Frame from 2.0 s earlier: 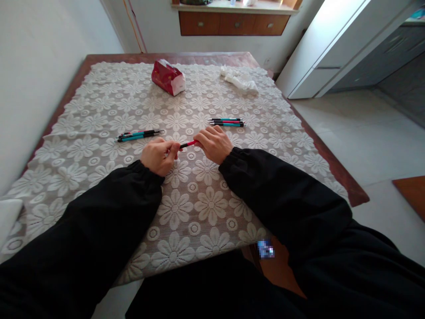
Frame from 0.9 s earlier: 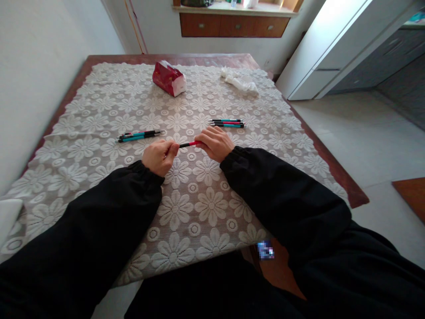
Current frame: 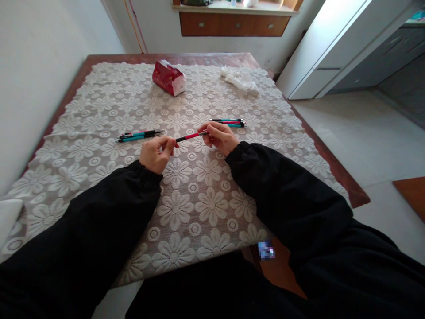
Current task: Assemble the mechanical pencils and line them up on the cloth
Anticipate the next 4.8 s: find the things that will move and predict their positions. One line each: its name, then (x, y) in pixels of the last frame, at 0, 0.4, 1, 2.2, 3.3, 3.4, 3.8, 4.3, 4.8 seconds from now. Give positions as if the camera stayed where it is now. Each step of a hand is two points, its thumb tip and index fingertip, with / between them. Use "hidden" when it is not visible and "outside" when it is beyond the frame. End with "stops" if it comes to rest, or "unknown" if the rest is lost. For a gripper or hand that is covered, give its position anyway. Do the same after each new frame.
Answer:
red mechanical pencil: (191, 136) (192, 136) (194, 139) (184, 142) stops
teal mechanical pencil: (228, 125) (228, 125) (228, 125) (230, 128) (221, 134) stops
left hand: (175, 140)/(177, 149) (177, 142)/(179, 148) (180, 147)/(182, 151) (176, 146)/(179, 142) (177, 146)/(181, 141) (177, 146)/(181, 141) (176, 147)/(181, 142) (177, 146)/(181, 141) (177, 147)/(181, 144)
right hand: (206, 125)/(198, 132) (211, 124)/(201, 130) (212, 125)/(203, 132) (214, 128)/(212, 130) (205, 137)/(203, 139) (204, 138)/(202, 140) (203, 138)/(202, 140) stops

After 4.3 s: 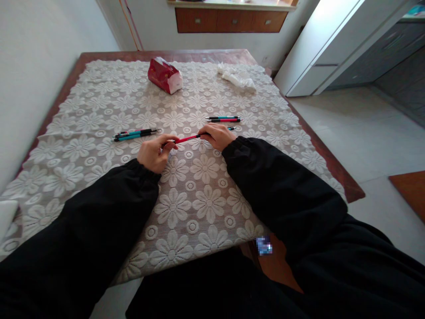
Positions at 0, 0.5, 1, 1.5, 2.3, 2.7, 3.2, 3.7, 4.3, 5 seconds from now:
red mechanical pencil: (181, 140) (181, 141) (183, 143) (184, 144) (187, 149) (189, 152) (189, 150) (188, 152) (188, 152) hidden
bunch of mechanical pencils: (224, 119) (224, 119) (224, 119) (224, 119) (222, 124) (219, 128) (203, 134) (189, 149) stops
left hand: (174, 144)/(178, 139) (174, 145)/(178, 143) (176, 147)/(180, 144) (176, 147)/(181, 144) (179, 152)/(185, 147) (182, 154)/(188, 149) (182, 154)/(181, 138) (183, 154)/(181, 142) (182, 154)/(183, 149) (184, 155)/(184, 152)
right hand: (200, 136)/(198, 137) (198, 138)/(196, 139) (206, 129)/(199, 132) (211, 131)/(206, 116) (222, 130)/(212, 122) (220, 134)/(210, 127) (205, 136)/(200, 134) (189, 150)/(185, 148) (192, 150)/(188, 149) (190, 154)/(187, 150)

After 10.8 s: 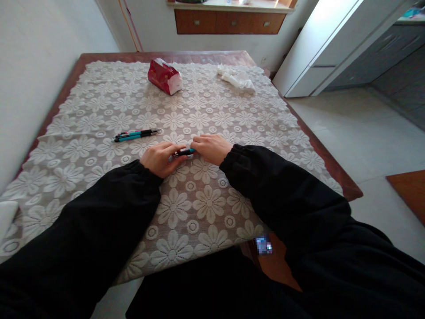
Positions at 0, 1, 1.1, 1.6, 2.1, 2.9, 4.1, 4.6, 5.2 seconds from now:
teal mechanical pencil: (192, 151) (205, 138) (205, 137) (206, 138) (205, 137) hidden (210, 135) stops
bunch of mechanical pencils: (191, 152) (206, 133) (206, 132) (207, 134) (206, 133) (210, 131) stops
teal mechanical pencil: (135, 135) (135, 135) (135, 135) (135, 135) (135, 135) (135, 135) (185, 151) stops
left hand: (186, 157)/(185, 149) (183, 153)/(183, 146) (183, 154)/(183, 146) (183, 154)/(184, 148) (183, 154)/(184, 149) (140, 138)/(138, 134) (181, 153)/(181, 152) (179, 153)/(175, 163) (182, 154)/(180, 157)
right hand: (198, 151)/(195, 151) (206, 143)/(200, 126) (204, 141)/(198, 124) (206, 140)/(195, 127) (200, 141)/(192, 126) (200, 138)/(193, 120) (188, 152)/(193, 151) (187, 156)/(192, 154) (186, 157)/(192, 154)

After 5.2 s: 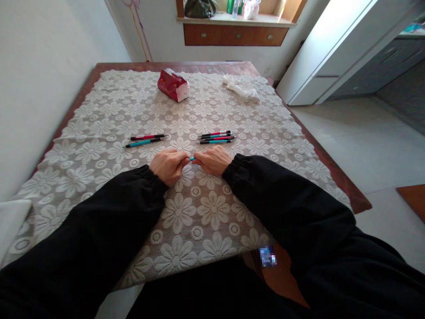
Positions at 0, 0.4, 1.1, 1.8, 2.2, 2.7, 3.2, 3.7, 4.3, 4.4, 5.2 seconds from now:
teal mechanical pencil: (192, 159) (193, 156) (192, 157) (195, 156) (199, 153) hidden hidden hidden hidden hidden (202, 151)
right hand: (192, 162)/(198, 160) (196, 160)/(201, 159) (196, 160)/(199, 160) (195, 160)/(196, 158) (198, 157)/(197, 156) (202, 152)/(202, 154) (199, 155)/(200, 157) (201, 157)/(201, 159) (209, 150)/(204, 151) (205, 154)/(199, 156) (208, 155)/(205, 156)

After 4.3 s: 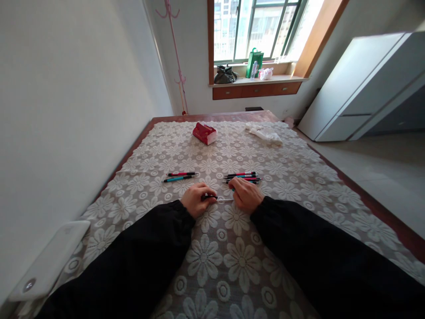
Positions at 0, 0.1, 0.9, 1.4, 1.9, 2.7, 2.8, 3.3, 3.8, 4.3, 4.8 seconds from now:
left hand: (215, 199)/(216, 197) (215, 196)/(216, 196) (215, 199)/(216, 197) (214, 201)/(217, 197) (209, 200)/(215, 195) (209, 200)/(214, 195) (209, 200)/(214, 195) (208, 199)/(214, 196) (208, 199)/(214, 196) (211, 199)/(217, 197) (204, 192)/(212, 191)
right hand: (235, 190)/(229, 190) (230, 194)/(224, 195) (233, 195)/(231, 196) (231, 195)/(222, 196) (232, 190)/(225, 192) (229, 199)/(225, 199) (229, 199)/(226, 198) (229, 199)/(226, 198) (229, 199)/(226, 199) (224, 198)/(223, 198) (227, 196)/(224, 197)

